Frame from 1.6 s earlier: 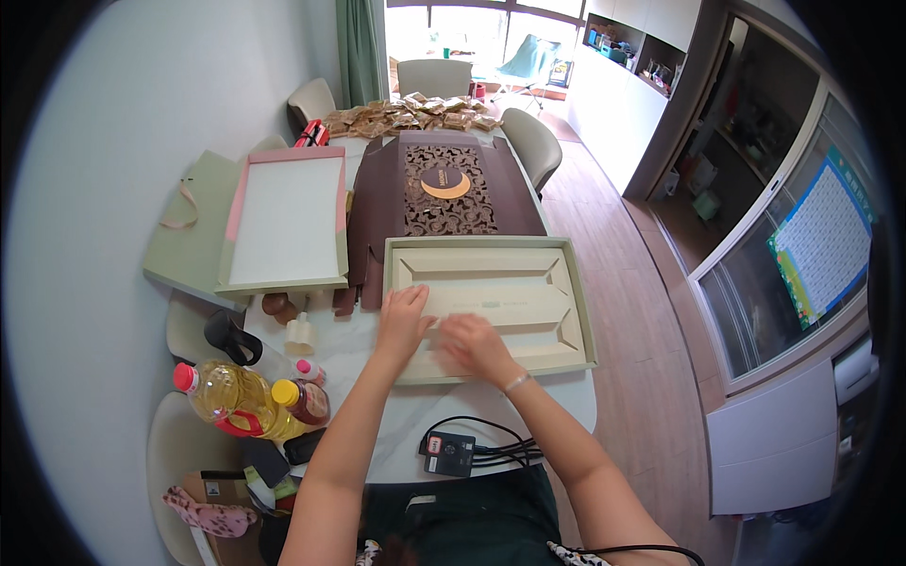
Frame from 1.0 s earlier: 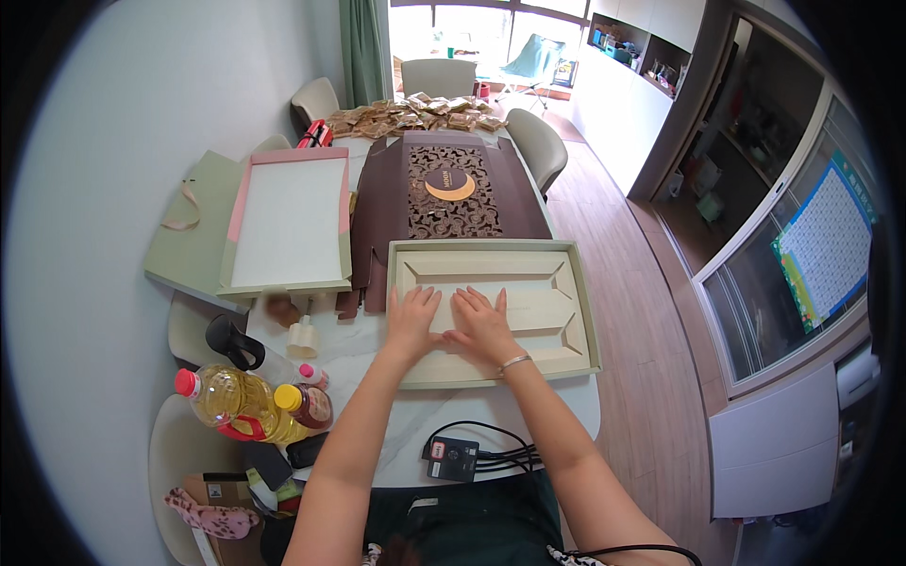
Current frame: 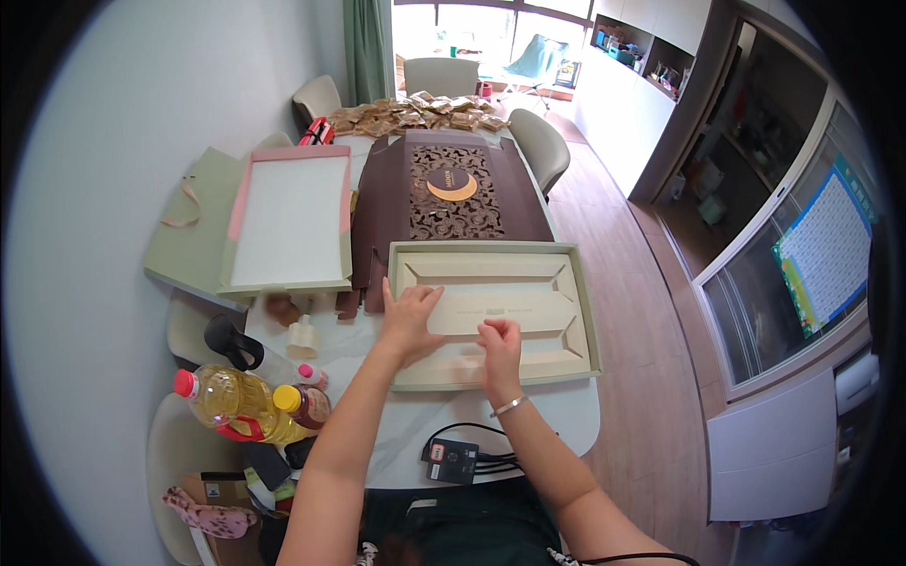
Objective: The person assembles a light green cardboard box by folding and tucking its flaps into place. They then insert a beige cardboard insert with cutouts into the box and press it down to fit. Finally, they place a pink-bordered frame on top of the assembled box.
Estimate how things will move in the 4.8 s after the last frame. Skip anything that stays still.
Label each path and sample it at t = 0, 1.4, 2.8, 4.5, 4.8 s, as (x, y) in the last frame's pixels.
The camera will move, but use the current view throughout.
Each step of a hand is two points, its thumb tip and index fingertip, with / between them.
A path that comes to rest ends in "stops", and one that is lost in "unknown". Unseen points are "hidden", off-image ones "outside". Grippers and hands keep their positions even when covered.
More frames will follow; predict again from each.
light green cardboard box base: (493, 316) (491, 322) (476, 321) (472, 329) (472, 329)
beige cardboard insert: (494, 311) (494, 319) (487, 321) (468, 322) (463, 328)
left hand: (445, 340)/(439, 289) (453, 339)/(451, 297) (465, 332)/(469, 313) (349, 282)/(329, 285) (314, 268)/(321, 276)
right hand: (476, 326)/(486, 314) (464, 333)/(465, 303) (489, 328)/(488, 312) (535, 331)/(527, 309) (517, 333)/(508, 315)

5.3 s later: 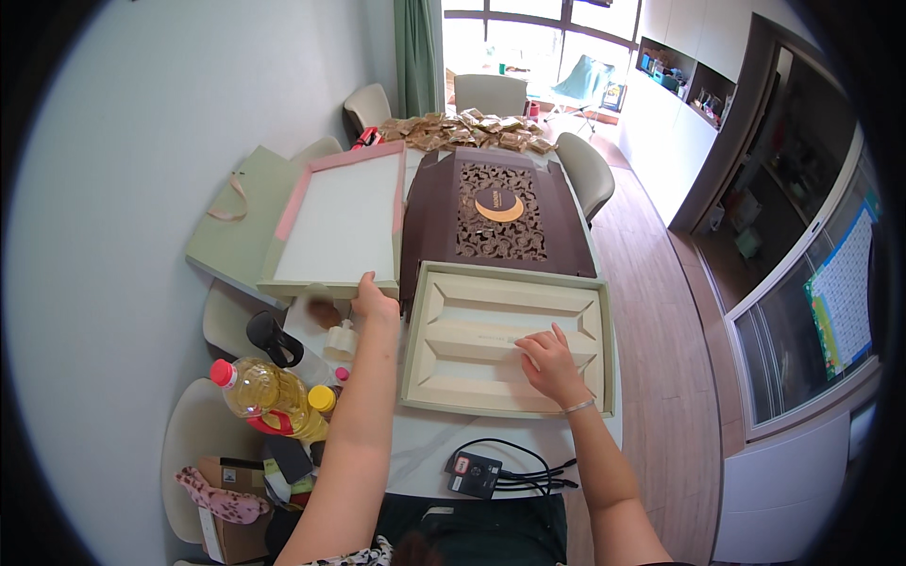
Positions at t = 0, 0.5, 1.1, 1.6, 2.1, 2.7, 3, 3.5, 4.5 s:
pink and green bordered box lid: (343, 222) (480, 239) (526, 292) (522, 289) (522, 284) (519, 280) (517, 280) (518, 283) (520, 287)
left hand: (368, 271)/(359, 276) (502, 320)/(492, 315) (533, 397)/(539, 381) (517, 382)/(519, 373) (465, 367)/(454, 332) (450, 344)/(446, 337) (437, 339)/(437, 331) (443, 340)/(438, 325) (457, 338)/(459, 334)
right hand: (525, 356)/(520, 346) (530, 313)/(549, 291) (581, 357)/(591, 326) (527, 381)/(528, 360) (534, 374)/(534, 371) (524, 361)/(533, 357) (571, 377)/(580, 367) (576, 361)/(575, 361) (486, 384)/(491, 362)

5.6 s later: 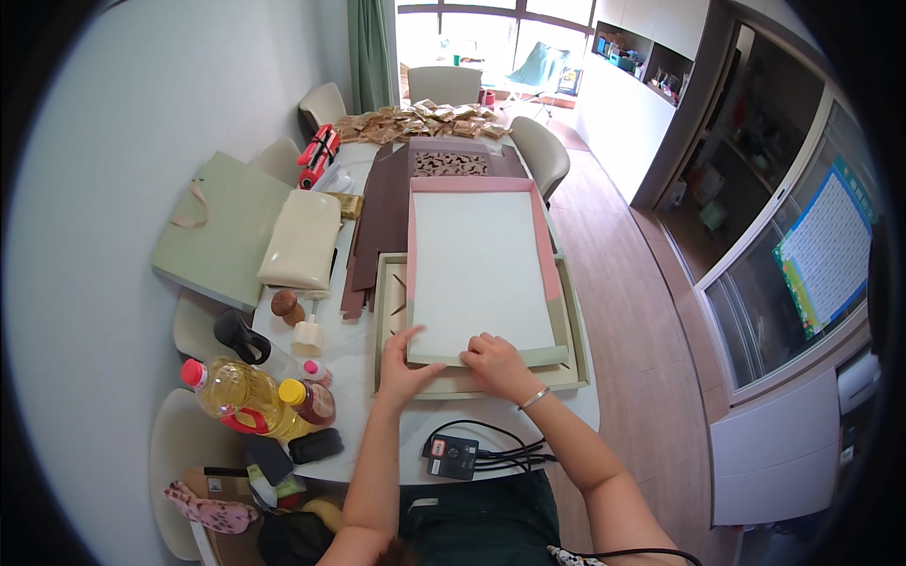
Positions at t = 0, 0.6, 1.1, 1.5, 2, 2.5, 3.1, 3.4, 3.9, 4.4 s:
pink and green bordered box lid: (478, 272) (478, 268) (465, 264) (463, 264) (463, 264) (464, 264) (465, 261) (467, 259) (465, 256) (460, 254)
left hand: (439, 360)/(423, 329) (422, 357)/(425, 357) (482, 363)/(485, 357) (490, 361)/(497, 352) (498, 364)/(505, 356) (501, 360)/(505, 353) (500, 361)/(507, 348) (503, 363)/(509, 347) (505, 360)/(502, 343) (509, 358)/(506, 340)
right hand: (473, 365)/(471, 362) (465, 363)/(463, 360) (502, 362)/(501, 359) (522, 358)/(522, 356) (520, 364)/(519, 360) (517, 355)/(518, 357) (513, 365)/(515, 360) (513, 359)/(513, 356) (508, 348)/(510, 347) (513, 352)/(515, 349)

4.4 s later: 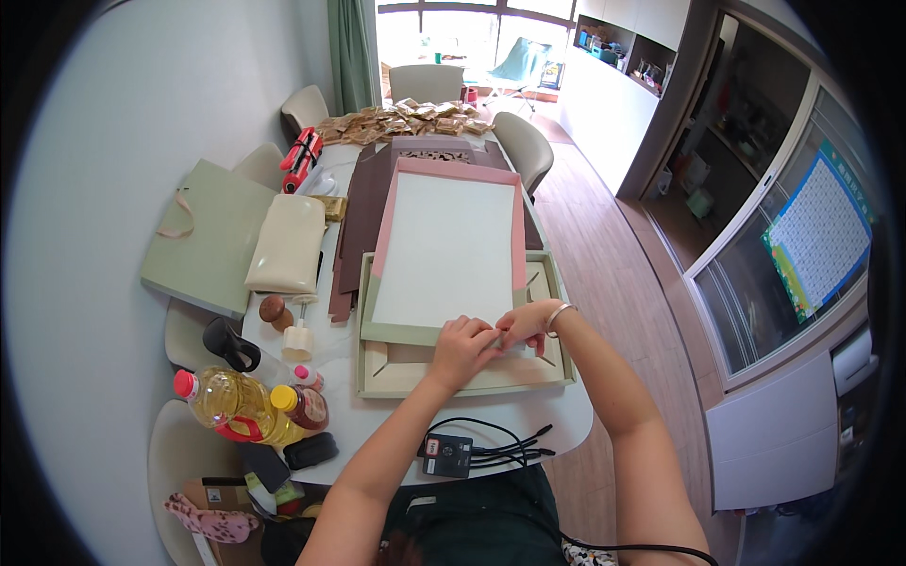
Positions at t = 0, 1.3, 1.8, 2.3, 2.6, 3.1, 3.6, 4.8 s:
left hand: (499, 354)/(496, 336) (498, 344)/(503, 329) (508, 341)/(502, 331) stops
right hand: (504, 348)/(505, 344) (516, 329)/(512, 320) (527, 323)/(517, 329) (524, 329)/(518, 330) (525, 330)/(520, 332) (528, 332)/(523, 333) (525, 337)/(522, 332) (524, 326)/(519, 333)

